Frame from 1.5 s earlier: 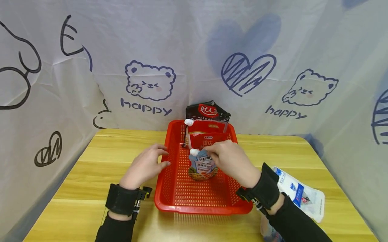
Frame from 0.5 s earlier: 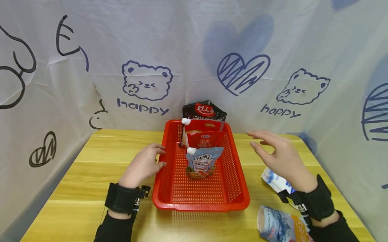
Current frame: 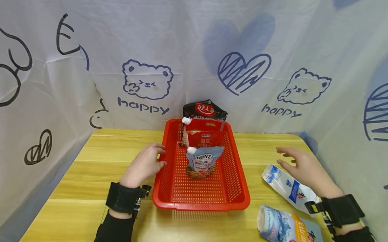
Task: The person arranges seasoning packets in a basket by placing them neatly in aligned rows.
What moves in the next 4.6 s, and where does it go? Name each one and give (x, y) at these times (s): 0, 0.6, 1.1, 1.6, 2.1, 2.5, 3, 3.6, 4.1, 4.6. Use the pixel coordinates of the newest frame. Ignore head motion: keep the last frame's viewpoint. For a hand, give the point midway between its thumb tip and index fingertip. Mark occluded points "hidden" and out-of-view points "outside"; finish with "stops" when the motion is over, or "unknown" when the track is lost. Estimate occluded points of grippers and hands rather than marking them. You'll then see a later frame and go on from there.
white and blue sea salt pouch: (291, 190) (290, 190) (290, 191) (290, 190) (282, 180) (274, 168) (252, 161) (217, 163) (209, 163) (211, 165)
left hand: (166, 157) (166, 156) (166, 157) (166, 157) (166, 156) (166, 157) (166, 156) (166, 157) (168, 137) (192, 152)
right hand: (270, 154) (271, 174) (270, 175) (269, 175) (268, 165) (266, 156) (246, 149) (215, 153) (207, 156) (199, 164)

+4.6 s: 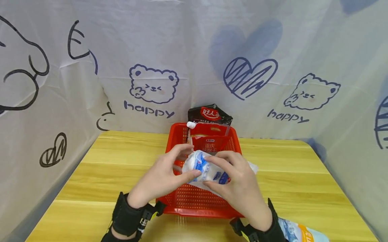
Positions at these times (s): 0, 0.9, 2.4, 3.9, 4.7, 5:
white and blue sea salt pouch: (215, 172) (209, 169) (211, 166) (208, 161) (208, 156) (209, 160)
right hand: (203, 168) (215, 156) (218, 158) (224, 152) (215, 154) (215, 156)

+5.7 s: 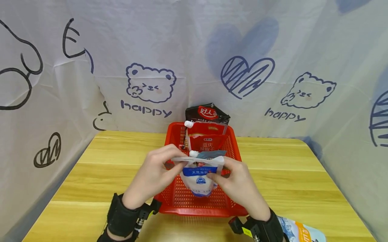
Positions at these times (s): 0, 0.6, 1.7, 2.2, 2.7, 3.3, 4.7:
white and blue sea salt pouch: (199, 174) (200, 178) (205, 179) stops
light blue and orange lake salt pouch: (295, 231) (295, 231) (295, 231) (295, 231) (295, 231) (295, 231) (281, 227)
left hand: (188, 160) (193, 163) (168, 157) stops
right hand: (205, 166) (208, 163) (211, 165) (217, 161) (256, 162) (267, 205) (266, 208)

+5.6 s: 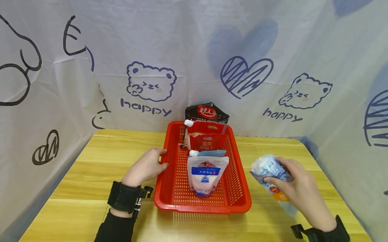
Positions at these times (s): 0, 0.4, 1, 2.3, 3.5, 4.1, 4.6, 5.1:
light blue and orange lake salt pouch: (275, 183) (263, 173) (243, 165) (225, 164) (212, 166) (211, 160) (213, 162) (213, 171)
left hand: (167, 156) (167, 156) (167, 156) (195, 151) (193, 157) (182, 149) (188, 152) (194, 172)
right hand: (265, 169) (255, 159) (234, 153) (212, 160) (208, 162) (216, 166) (219, 167) (213, 173)

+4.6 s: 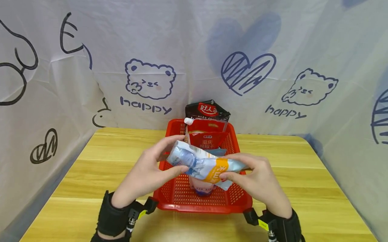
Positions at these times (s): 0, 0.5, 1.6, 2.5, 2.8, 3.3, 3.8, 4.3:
light blue and orange lake salt pouch: (206, 165) (206, 176) (206, 163) (211, 162) (208, 170) (205, 176) (205, 183) (204, 187)
left hand: (186, 152) (193, 172) (193, 162) (200, 164) (200, 163) (196, 162) (170, 149) (168, 155)
right hand: (219, 166) (212, 173) (222, 152) (222, 159) (215, 165) (217, 161) (211, 166) (212, 173)

